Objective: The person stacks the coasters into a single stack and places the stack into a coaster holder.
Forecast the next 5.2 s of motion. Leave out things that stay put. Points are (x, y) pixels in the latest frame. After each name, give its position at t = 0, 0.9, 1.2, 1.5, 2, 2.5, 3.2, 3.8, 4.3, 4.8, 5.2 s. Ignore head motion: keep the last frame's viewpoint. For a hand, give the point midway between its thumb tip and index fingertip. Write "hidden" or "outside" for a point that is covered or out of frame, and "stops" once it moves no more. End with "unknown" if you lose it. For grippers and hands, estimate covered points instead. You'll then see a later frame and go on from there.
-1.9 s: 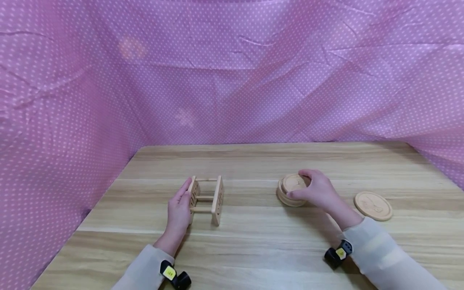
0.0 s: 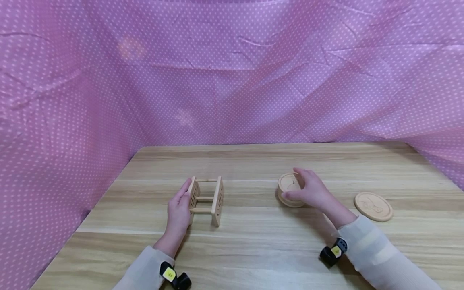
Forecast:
right hand: (286, 180) (305, 175) (320, 174) (334, 176) (347, 182) (357, 189) (359, 199) (361, 201) (361, 201) (360, 200) (357, 197)

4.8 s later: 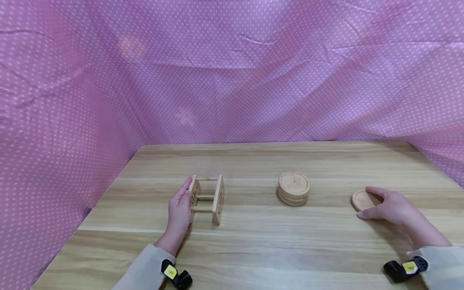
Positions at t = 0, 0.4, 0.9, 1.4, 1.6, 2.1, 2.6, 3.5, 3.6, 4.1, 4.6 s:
round wooden coaster: (368, 203) (365, 199) (360, 193) (355, 190) (348, 188) (331, 184) (315, 182) (298, 179) (296, 179) (293, 179) (292, 181)
right hand: (358, 199) (356, 196) (350, 190) (345, 187) (339, 184) (323, 182) (307, 179) (291, 177) (289, 176) (284, 177) (284, 178)

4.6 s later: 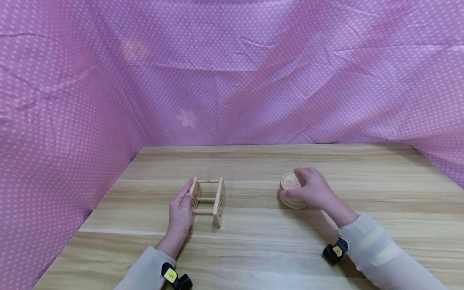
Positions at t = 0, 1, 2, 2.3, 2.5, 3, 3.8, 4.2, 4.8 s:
left hand: (187, 186) (188, 171) (280, 192) (284, 191) stops
right hand: (285, 180) (295, 175) (293, 181) (291, 182) stops

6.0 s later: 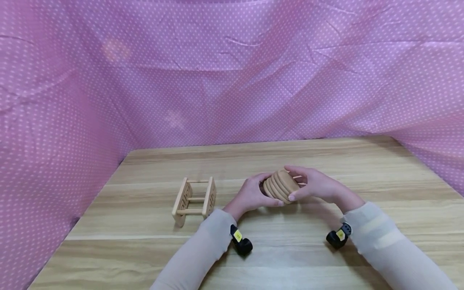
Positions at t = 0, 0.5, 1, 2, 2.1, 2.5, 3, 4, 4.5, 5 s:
stack of wooden coasters: (281, 187) (282, 188) (281, 188) (281, 188) (281, 188) (281, 188) (281, 188) (280, 185) (277, 180) (262, 177)
left hand: (277, 187) (275, 183) (274, 183) (277, 187) (278, 188) (279, 188) (277, 188) (277, 186) (275, 181) (260, 178)
right hand: (283, 181) (281, 189) (278, 191) (276, 189) (276, 189) (276, 189) (276, 190) (276, 186) (272, 182) (255, 179)

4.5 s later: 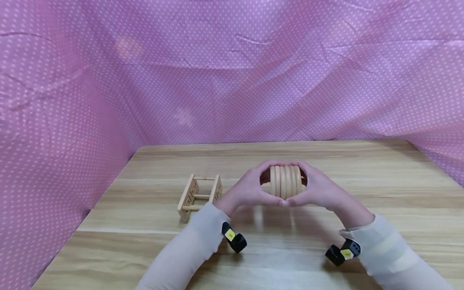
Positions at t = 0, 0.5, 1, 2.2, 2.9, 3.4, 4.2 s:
stack of wooden coasters: (286, 182) (270, 179) (248, 179) (203, 179) (194, 182) (197, 186) (199, 190)
left hand: (283, 183) (268, 180) (248, 179) (204, 179) (193, 182) (196, 186) (199, 189)
right hand: (280, 184) (263, 180) (244, 181) (203, 179) (189, 185) (192, 188) (195, 192)

